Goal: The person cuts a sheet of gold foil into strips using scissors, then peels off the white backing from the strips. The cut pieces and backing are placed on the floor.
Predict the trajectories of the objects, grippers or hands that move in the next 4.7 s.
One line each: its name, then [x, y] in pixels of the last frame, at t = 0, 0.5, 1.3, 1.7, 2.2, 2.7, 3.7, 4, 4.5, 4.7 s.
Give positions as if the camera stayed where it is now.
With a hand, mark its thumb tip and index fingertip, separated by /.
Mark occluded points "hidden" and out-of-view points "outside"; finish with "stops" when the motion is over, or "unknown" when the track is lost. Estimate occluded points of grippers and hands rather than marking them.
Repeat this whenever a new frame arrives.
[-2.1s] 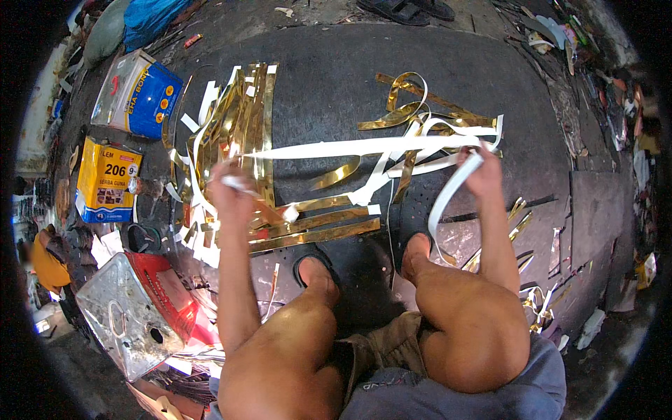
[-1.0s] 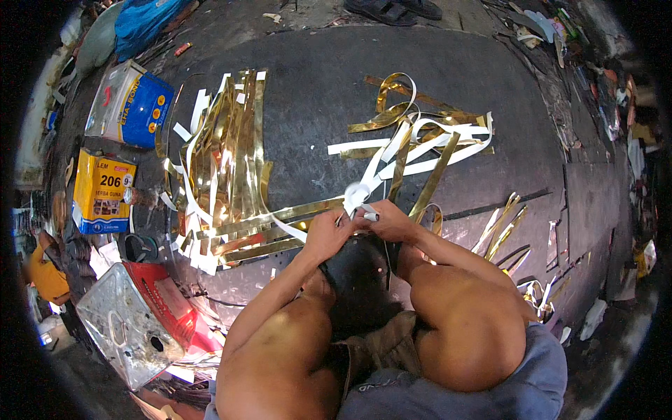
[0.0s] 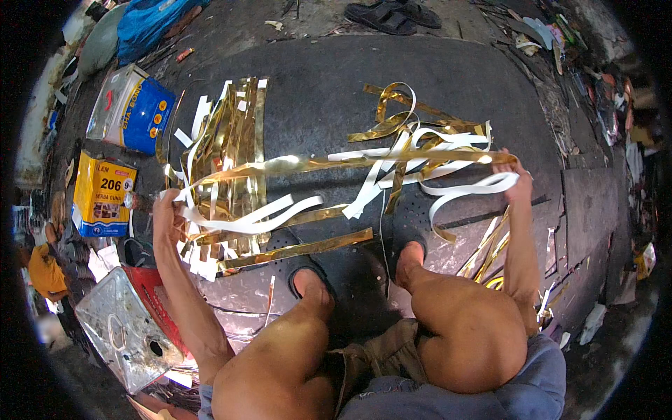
gold foil strip with white backing: [467, 190] [429, 124] hidden hidden hidden hidden hidden hidden hidden hidden
gold foil strip with white backing: [341, 160] [332, 129] hidden hidden hidden hidden hidden hidden hidden hidden
gold foil strip with white backing: [299, 218] [299, 218] [271, 227] [273, 229] [272, 228] [281, 228] [281, 241] hidden hidden hidden
gold foil strip with white backing: [299, 250] [299, 250] [299, 250] [299, 250] [299, 250] [299, 250] [281, 253] [267, 248] [274, 247] [280, 241]
left hand: [178, 187]/[180, 195] [296, 109]/[305, 124] [312, 226]/[309, 208] [315, 230]/[314, 220] [321, 206]/[316, 209] [364, 208]/[361, 218] [335, 249]/[330, 240] [333, 232]/[326, 234] [355, 211]/[356, 222] [359, 211]/[356, 219]
right hand: [518, 162]/[510, 154] [400, 163]/[402, 109] [404, 182]/[409, 174] [342, 225]/[336, 209] [355, 205]/[354, 209] [367, 197]/[361, 209] [359, 244]/[355, 230] [356, 231]/[360, 233] [351, 216]/[355, 219] [364, 207]/[366, 208]

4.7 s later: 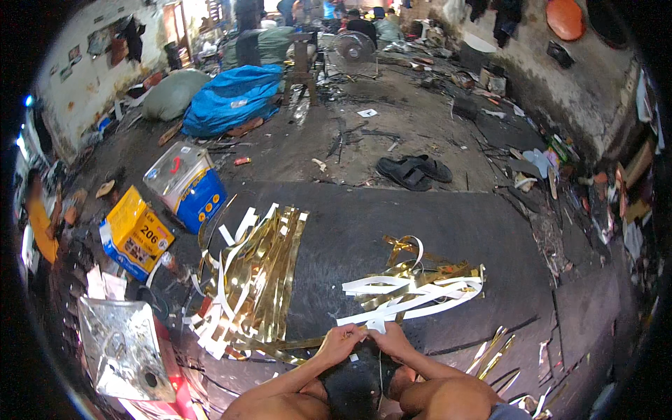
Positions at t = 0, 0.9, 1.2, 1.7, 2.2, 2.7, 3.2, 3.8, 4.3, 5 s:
gold foil strip with white backing: [294, 344] [351, 298] [485, 338] [349, 354] [423, 274] hidden hidden hidden hidden hidden
bunch of gold foil strips: [284, 273] [284, 273] [284, 273] [284, 273] [284, 273] [290, 264] [304, 311] [315, 360] stops
left hand: [365, 333]/[361, 340] [248, 289]/[254, 294] [198, 295]/[204, 299] [366, 255]/[365, 254] [293, 306]/[269, 293] [293, 310]/[282, 304] [284, 347]/[288, 327] [320, 336]/[316, 326] [328, 337]/[330, 331] [342, 320]/[345, 331]
right hand: [368, 332]/[370, 334] [452, 305]/[444, 302] [527, 303]/[523, 299] [367, 295]/[369, 278] [461, 272]/[476, 265] [387, 310]/[395, 300] [392, 290]/[338, 312] [362, 334]/[363, 331] [354, 317]/[353, 327] [351, 319]/[349, 327]

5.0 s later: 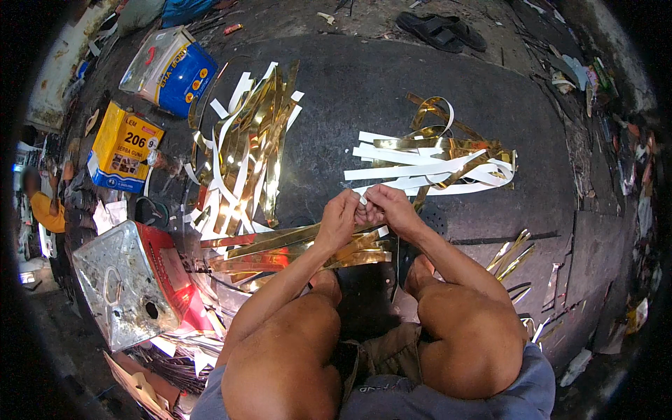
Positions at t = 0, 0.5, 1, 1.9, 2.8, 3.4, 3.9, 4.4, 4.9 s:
gold foil strip with white backing: [289, 238] [343, 169] [490, 250] [470, 217] [460, 226] [461, 212] [478, 229] [449, 222] [424, 222]
gold foil strip with white backing: hidden [321, 228] [321, 228] [377, 158] [306, 218] [284, 214] [240, 206] [283, 221] [323, 226]
gold foil strip with white backing: hidden hidden hidden [315, 229] [291, 239] [367, 174] [474, 213] hidden hidden
gold foil strip with white backing: hidden hidden hidden hidden hidden [315, 230] [315, 230] [291, 237] [371, 192]
left hand: [356, 194]/[359, 208] [243, 181]/[246, 173] [305, 181]/[309, 191] [235, 181]/[242, 179] [375, 236]/[364, 239] [240, 181]/[246, 185] [169, 204]/[178, 200] [355, 234]/[336, 240] [304, 194]/[309, 201]
right hand: [368, 193]/[364, 202] [478, 182]/[469, 176] [399, 231]/[401, 209] [499, 183]/[488, 174] [387, 223]/[388, 222] [488, 180]/[481, 173] [552, 191]/[548, 191] [359, 235]/[363, 234] [433, 185]/[418, 189]

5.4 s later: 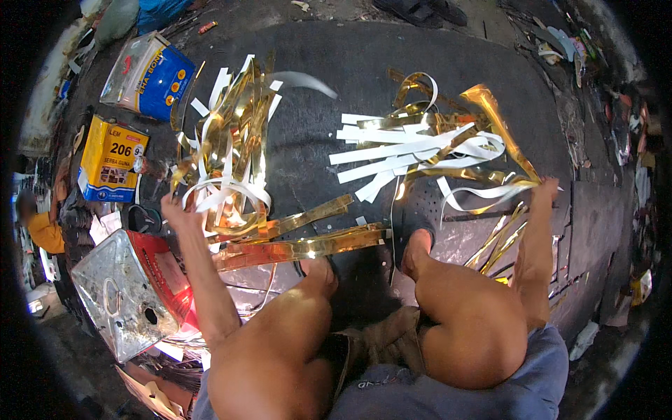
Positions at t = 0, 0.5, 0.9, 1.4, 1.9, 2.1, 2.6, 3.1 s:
gold foil strip with white backing: [502, 131] [357, 156] [387, 80] hidden hidden hidden hidden hidden
gold foil strip with white backing: [294, 220] [294, 220] [294, 220] [277, 227] [279, 228] [291, 212] [276, 217] [276, 215]
left hand: [169, 190]/[175, 192] [323, 96]/[312, 101] [311, 189]/[296, 183] [335, 204]/[330, 206] [348, 187]/[342, 196] [356, 186]/[345, 190] [346, 185]/[354, 194] [351, 188]/[347, 196]
right hand: [551, 167]/[542, 167] [362, 179]/[362, 70] outside [404, 174]/[402, 170] [371, 177]/[367, 188] [361, 173]/[358, 184] [354, 177]/[351, 189] [354, 184]/[356, 187]

